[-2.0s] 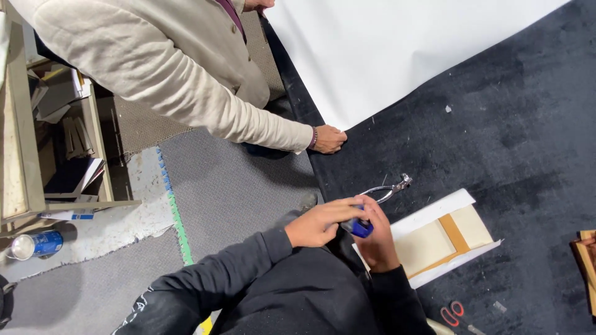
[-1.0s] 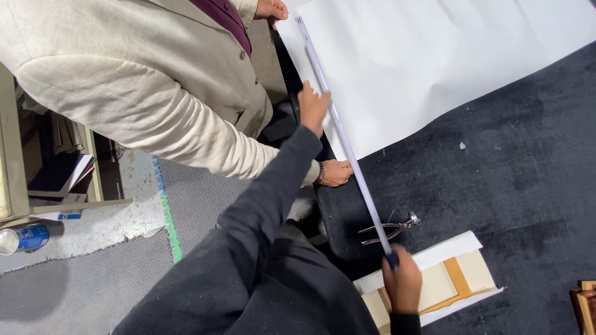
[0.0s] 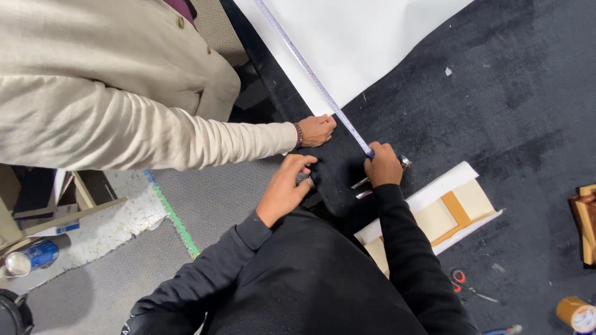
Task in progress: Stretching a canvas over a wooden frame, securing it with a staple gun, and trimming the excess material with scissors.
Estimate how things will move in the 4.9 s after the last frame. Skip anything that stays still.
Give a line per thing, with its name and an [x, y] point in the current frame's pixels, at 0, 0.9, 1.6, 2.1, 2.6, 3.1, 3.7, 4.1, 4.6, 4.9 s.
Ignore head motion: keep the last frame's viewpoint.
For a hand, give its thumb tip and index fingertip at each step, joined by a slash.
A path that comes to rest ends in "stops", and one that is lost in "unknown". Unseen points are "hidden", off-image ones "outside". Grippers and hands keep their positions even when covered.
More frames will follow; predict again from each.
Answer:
left hand: [308, 182]/[316, 159] [295, 186]/[312, 180] [298, 198]/[299, 189] [308, 200]/[315, 168] [318, 201]/[325, 170] stops

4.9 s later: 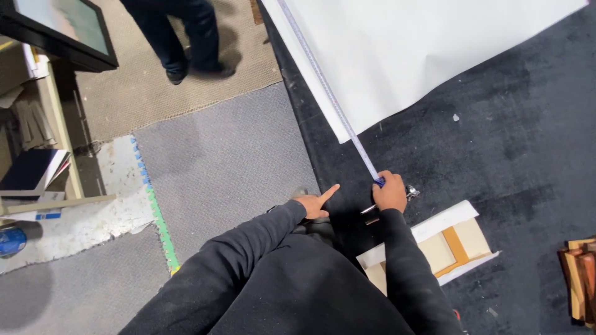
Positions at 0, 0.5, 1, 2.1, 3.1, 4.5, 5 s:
blue tape measure: [381, 182] [378, 199] [368, 216] [308, 208] [281, 245] hidden hidden
wooden frame with canvas: [434, 253] [434, 253] [434, 253] [435, 255] [432, 257] [422, 249] [423, 249]
left hand: [329, 215]/[338, 185] [347, 183]/[345, 174] [373, 197]/[380, 207] [323, 189]/[320, 206] [297, 262]/[297, 238] [300, 250]/[302, 235] [383, 204]/[398, 185]
right hand: [376, 185]/[379, 178] [371, 202]/[377, 189] [360, 216]/[388, 192] [378, 260]/[394, 250] [406, 309]/[424, 304] [394, 290]/[414, 290] [413, 293]/[427, 277]

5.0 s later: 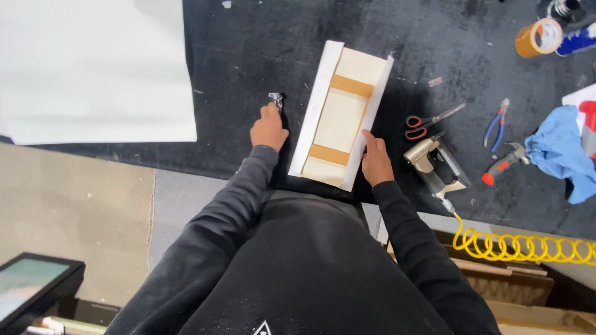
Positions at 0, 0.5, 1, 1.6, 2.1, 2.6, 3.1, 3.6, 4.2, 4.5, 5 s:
chrome canvas pliers: [276, 107] [264, 133] [381, 106] [414, 72] [408, 76] stops
wooden frame with canvas: [341, 118] [312, 130] [310, 126] [310, 126] [314, 129] [314, 141] [307, 148] [303, 155] [301, 144] stops
red-handled scissors: [429, 122] [429, 122] [429, 122] [429, 122] [422, 119] [416, 114] [404, 135] [381, 204] [363, 181] [364, 176] [383, 201]
left hand: [282, 130]/[271, 106] [276, 142]/[270, 123] [388, 121]/[385, 109] [421, 92]/[421, 68] [328, 164]/[329, 145] [315, 181]/[309, 173] [335, 177]/[328, 167] [322, 205]/[311, 179] [313, 173]/[315, 182] [320, 177]/[322, 183] [340, 178]/[335, 174]
right hand: [369, 153]/[365, 130] [303, 191]/[295, 160] [444, 197]/[441, 188] [480, 169]/[483, 158] [407, 130]/[404, 123] [394, 128]/[392, 128] [401, 136]/[398, 141] [366, 215]/[370, 207] [352, 187]/[358, 183] [352, 185]/[358, 185] [364, 207]/[368, 207]

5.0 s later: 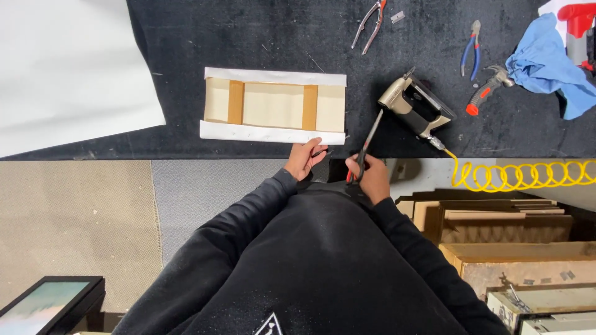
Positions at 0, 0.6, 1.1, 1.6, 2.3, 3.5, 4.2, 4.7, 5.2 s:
wooden frame with canvas: [273, 105] [273, 102] [270, 103] [269, 102] [269, 103] [274, 104] [279, 103] [285, 106] [284, 102]
red-handled scissors: [364, 151] [338, 166] [331, 152] [331, 151] [329, 152] [335, 144] [341, 129] stops
left hand: [321, 140]/[316, 138] [327, 133]/[324, 133] [326, 135]/[323, 146] [327, 135]/[324, 143] [324, 139]/[322, 148] [329, 140]/[328, 143] [335, 149]/[333, 154] [339, 79]/[329, 75] [338, 80]/[327, 83]
right hand: [345, 160]/[351, 161] [326, 176]/[330, 178] [321, 155]/[322, 167] [321, 154]/[321, 167] [318, 154]/[322, 168] [321, 151]/[326, 157] [326, 133]/[333, 137] [323, 135]/[331, 143] [327, 135]/[339, 143]

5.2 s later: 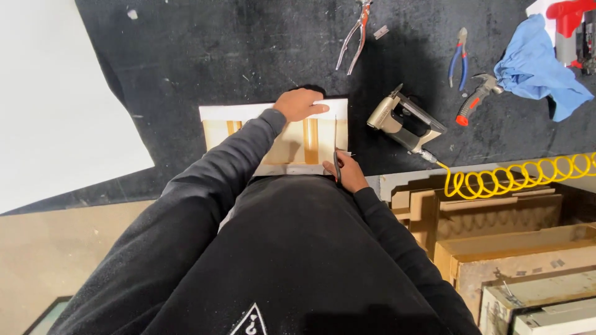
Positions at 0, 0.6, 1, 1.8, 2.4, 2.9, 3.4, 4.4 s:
wooden frame with canvas: [275, 138] [274, 142] [277, 141] [275, 146] [274, 146] [273, 145] [272, 145] [247, 121]
red-handled scissors: [336, 153] [338, 157] [338, 156] [337, 146] [337, 137] [337, 131] [335, 124] [362, 134]
left hand: [327, 108]/[316, 109] [324, 105]/[319, 106] [327, 106]/[327, 106] [327, 112]/[325, 109] [326, 112]/[325, 109] [325, 112]/[326, 107] [324, 111]/[325, 107] [259, 64]/[255, 66]
right hand: [321, 162]/[333, 167] [323, 165]/[335, 168] [323, 169]/[339, 172] [321, 157]/[334, 157] [323, 151]/[333, 152] [322, 145]/[330, 146] [317, 139]/[327, 132] [350, 142]/[358, 159]

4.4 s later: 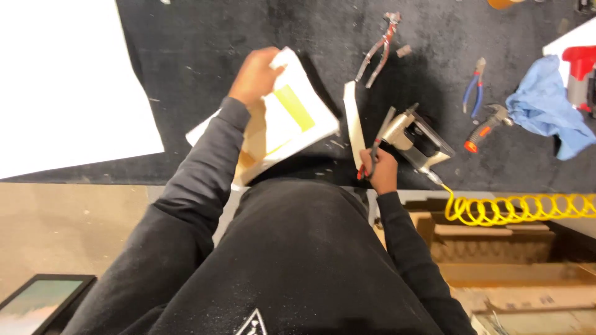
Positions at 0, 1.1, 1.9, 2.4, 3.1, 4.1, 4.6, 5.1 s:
wooden frame with canvas: [265, 119] [269, 131] [269, 123] [267, 124] [269, 121] [271, 117] [270, 123] [274, 128]
red-handled scissors: [375, 146] [338, 147] [348, 187] [325, 193] [324, 184] [325, 172] [327, 167] [334, 157]
left hand: [285, 65]/[281, 67] [295, 176]/[296, 175] [321, 158]/[320, 164] [318, 161]/[317, 169] [320, 160]/[320, 164] [320, 162]/[317, 152] [316, 157]/[316, 159] [324, 161]/[322, 172]
right hand: [362, 152]/[368, 169] [327, 164]/[341, 148] [335, 195]/[342, 203] [312, 199]/[316, 206] [308, 192]/[314, 203] [310, 180]/[315, 188] [313, 173]/[321, 178] [319, 160]/[326, 167]

